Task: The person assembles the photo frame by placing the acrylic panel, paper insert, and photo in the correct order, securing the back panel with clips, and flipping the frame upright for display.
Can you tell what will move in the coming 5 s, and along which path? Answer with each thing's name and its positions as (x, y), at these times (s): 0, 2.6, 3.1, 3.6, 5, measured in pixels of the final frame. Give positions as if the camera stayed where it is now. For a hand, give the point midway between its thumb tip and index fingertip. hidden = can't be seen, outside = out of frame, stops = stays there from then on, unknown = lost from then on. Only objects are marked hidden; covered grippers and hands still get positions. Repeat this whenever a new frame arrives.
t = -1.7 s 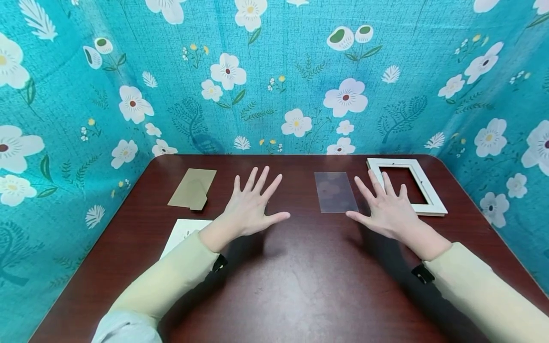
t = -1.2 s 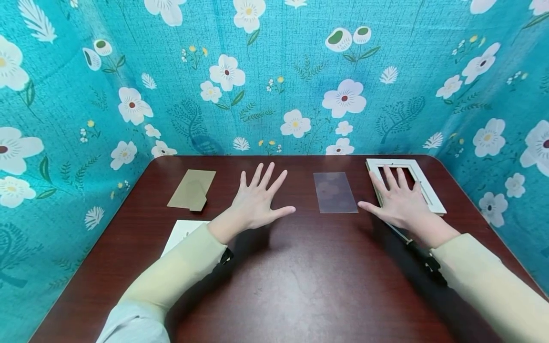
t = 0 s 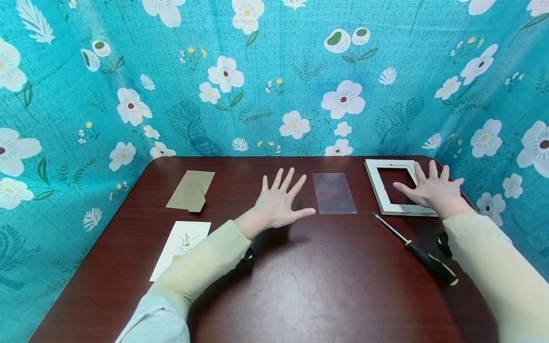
white photo frame: (404, 187) hidden hidden (401, 179) (380, 183)

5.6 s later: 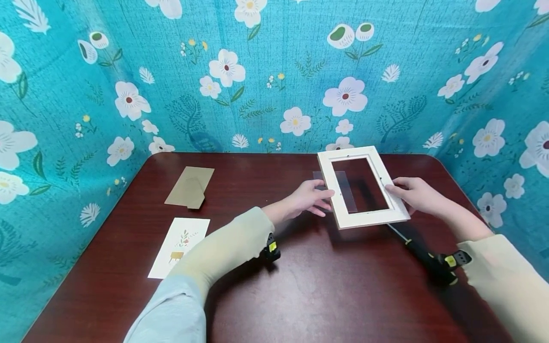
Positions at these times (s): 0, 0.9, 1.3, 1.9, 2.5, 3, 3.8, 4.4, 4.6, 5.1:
white photo frame: (361, 186) (321, 197) (308, 206) (294, 218) (291, 222) stops
left hand: (336, 189) (297, 200) (284, 206) (272, 211) (269, 213) (271, 215) (267, 203) (277, 195) stops
right hand: (391, 188) (350, 198) (335, 203) (320, 209) (316, 212) (317, 215) (317, 215) (318, 215) (317, 215) (328, 190)

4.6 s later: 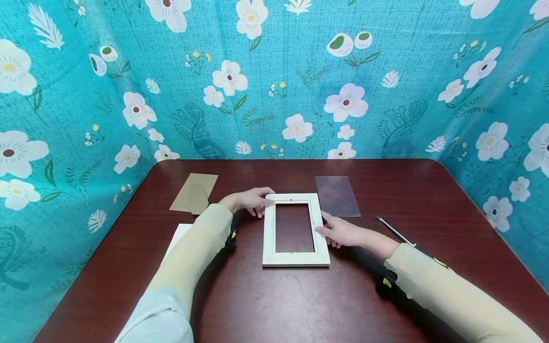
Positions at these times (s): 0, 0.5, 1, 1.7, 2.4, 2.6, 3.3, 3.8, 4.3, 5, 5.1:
clear acrylic panel: (337, 196) (337, 196) (337, 196) (338, 197) (338, 197) (338, 197) (338, 197) (338, 198) (338, 194) (348, 187) (347, 186)
right hand: (320, 220) (331, 195) (349, 180) (348, 182) (347, 181) (346, 181) (346, 185) (348, 185) (351, 179) (362, 167) (363, 166)

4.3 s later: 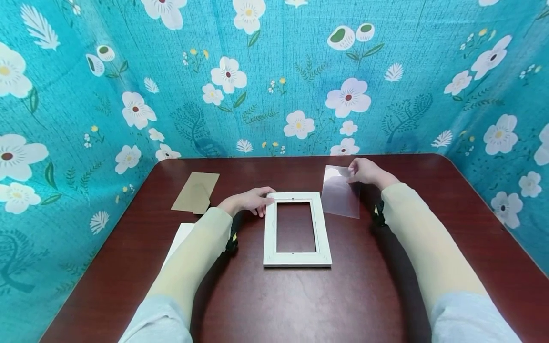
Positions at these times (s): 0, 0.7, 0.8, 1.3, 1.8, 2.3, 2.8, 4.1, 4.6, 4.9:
clear acrylic panel: (341, 191) (351, 184) (350, 183) (342, 184) (324, 186) (312, 195) (296, 210) (299, 222) stops
right hand: (354, 176) (366, 164) (366, 162) (354, 160) (334, 163) (319, 172) (305, 184) (303, 196) (303, 200) (304, 201)

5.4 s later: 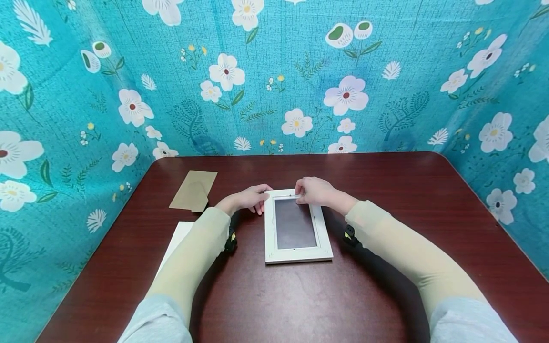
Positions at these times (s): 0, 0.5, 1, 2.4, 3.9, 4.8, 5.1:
white card with plant illustration: (178, 239) (178, 239) (178, 239) (178, 239) (178, 239) (186, 250) (188, 250)
left hand: (277, 196) (277, 195) (277, 195) (276, 194) (184, 222) (189, 227) (190, 229)
right hand: (301, 200) (301, 201) (303, 202) (314, 195) stops

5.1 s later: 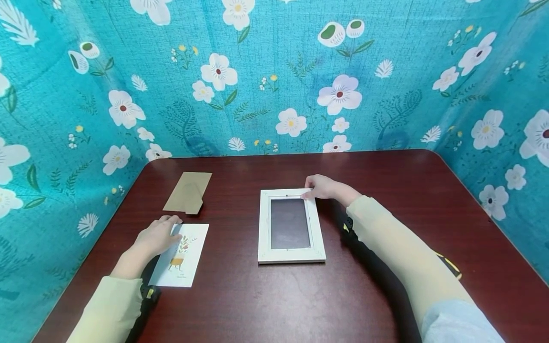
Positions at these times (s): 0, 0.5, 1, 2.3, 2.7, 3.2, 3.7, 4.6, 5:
white card with plant illustration: (179, 254) (179, 254) (179, 255) (184, 247) (191, 240) (205, 222) (218, 213) (247, 213) (260, 216)
left hand: (184, 231) (182, 232) (181, 234) (184, 233) (192, 220) (198, 207) (213, 194) (243, 193) (265, 194)

